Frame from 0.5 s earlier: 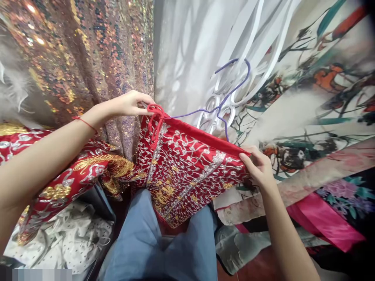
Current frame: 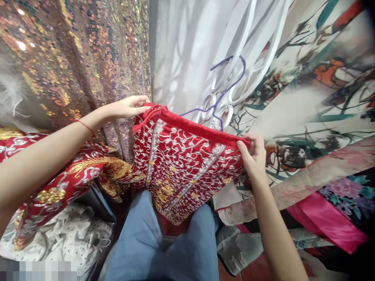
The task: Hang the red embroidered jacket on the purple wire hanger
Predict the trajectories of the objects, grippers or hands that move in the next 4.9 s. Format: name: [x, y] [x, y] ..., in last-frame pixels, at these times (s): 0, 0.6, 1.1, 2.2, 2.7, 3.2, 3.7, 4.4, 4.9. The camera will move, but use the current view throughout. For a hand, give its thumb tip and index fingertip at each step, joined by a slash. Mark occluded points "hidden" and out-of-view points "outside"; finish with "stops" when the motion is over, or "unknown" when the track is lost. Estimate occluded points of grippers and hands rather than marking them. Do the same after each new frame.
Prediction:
red and gold embroidered jacket: [76, 173] [76, 173] [76, 173] [143, 177] [131, 159] [131, 160] [130, 160] [127, 133] [120, 157]
red embroidered skirt with drawstring: [180, 164] [187, 174] [180, 206] [181, 205] [185, 185] [184, 195] [184, 201] [187, 196] [189, 193]
purple wire hanger: [214, 106] [218, 106] [214, 110] [212, 108] [215, 107] [228, 109] [216, 108] [219, 112] [220, 111]
left hand: [152, 110]/[147, 111] [147, 118]/[148, 107] [141, 135]/[142, 123] [118, 117]/[125, 112] [114, 92]/[112, 96] unknown
right hand: [236, 142]/[238, 137] [235, 152]/[240, 145] [141, 179]/[143, 157] [127, 98]/[131, 107] [143, 122]/[151, 118] [131, 156]/[142, 150] [225, 110]/[218, 114] [228, 127]/[225, 139] [217, 125]/[206, 138]

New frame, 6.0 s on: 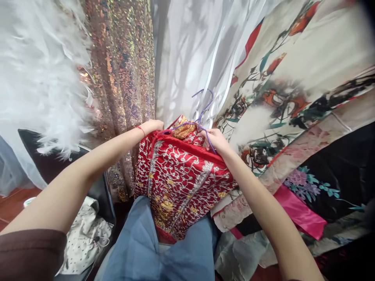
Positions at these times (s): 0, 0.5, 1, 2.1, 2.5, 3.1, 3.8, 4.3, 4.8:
red and gold embroidered jacket: [179, 131] [169, 123] [164, 129] [173, 134] [168, 161] [169, 143] [169, 141] [167, 142] [171, 141]
red embroidered skirt with drawstring: [179, 180] [179, 181] [178, 181] [190, 183] [194, 183] stops
left hand: [163, 134]/[161, 133] [146, 96]/[151, 94] [133, 122]/[132, 122] [161, 123]/[157, 123] [221, 136]/[222, 127] [225, 133]/[218, 131] [226, 135]/[215, 133] [224, 135]/[214, 134] [229, 133]/[215, 132]
right hand: [197, 134]/[195, 136] [196, 135]/[200, 140] [191, 137]/[199, 142] unknown

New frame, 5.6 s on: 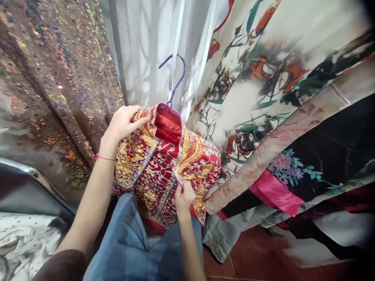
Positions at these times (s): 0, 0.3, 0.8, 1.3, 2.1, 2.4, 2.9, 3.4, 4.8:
red and gold embroidered jacket: [176, 156] [155, 151] [166, 155] [164, 160] [163, 158] [166, 158] [167, 152] [168, 155] [172, 157]
left hand: [149, 117]/[144, 117] [147, 118]/[134, 123] [133, 112]/[128, 122] [109, 116]/[111, 126] [135, 157]/[105, 143] [148, 157]/[144, 159] [156, 165]/[153, 167] [152, 174]/[151, 179] unknown
right hand: [181, 183]/[177, 182] [187, 164]/[181, 166] [162, 165]/[161, 170] [203, 156]/[214, 144] [175, 169]/[185, 168] [169, 167]/[171, 175] [160, 157]/[158, 160] [172, 183]/[170, 185] [164, 222]/[168, 211]

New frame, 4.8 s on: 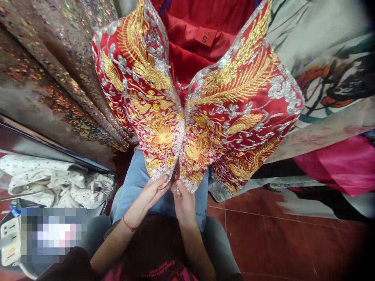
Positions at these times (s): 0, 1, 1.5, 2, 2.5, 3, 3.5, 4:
right hand: [177, 180]/[182, 170] [173, 175]/[182, 163] [177, 172]/[190, 162] [175, 170]/[178, 163] [176, 166]/[176, 161] [177, 172]/[173, 181] [173, 172]/[174, 179] [169, 167]/[167, 176]

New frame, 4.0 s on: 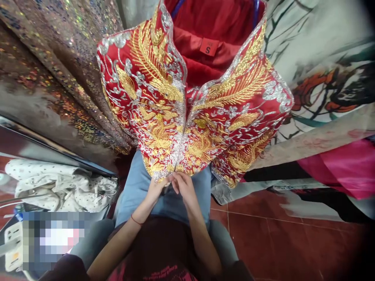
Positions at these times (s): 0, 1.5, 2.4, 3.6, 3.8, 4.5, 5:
red and gold embroidered jacket: [189, 113] [189, 111] [185, 118] [184, 119] [184, 122] [182, 139] [180, 127]
purple wire hanger: [255, 11] [255, 11] [255, 11] outside outside outside outside
left hand: [172, 177]/[169, 173] [173, 155]/[172, 154] [99, 58]/[89, 39] [96, 77]/[100, 94] [98, 76]/[102, 93] [90, 83]/[94, 99] [157, 60]/[140, 27]
right hand: [174, 171]/[172, 179] [189, 88]/[172, 96] [270, 95]/[283, 80] [272, 79]/[274, 103] [271, 77]/[276, 101] [283, 80]/[278, 103] [260, 83]/[252, 88]

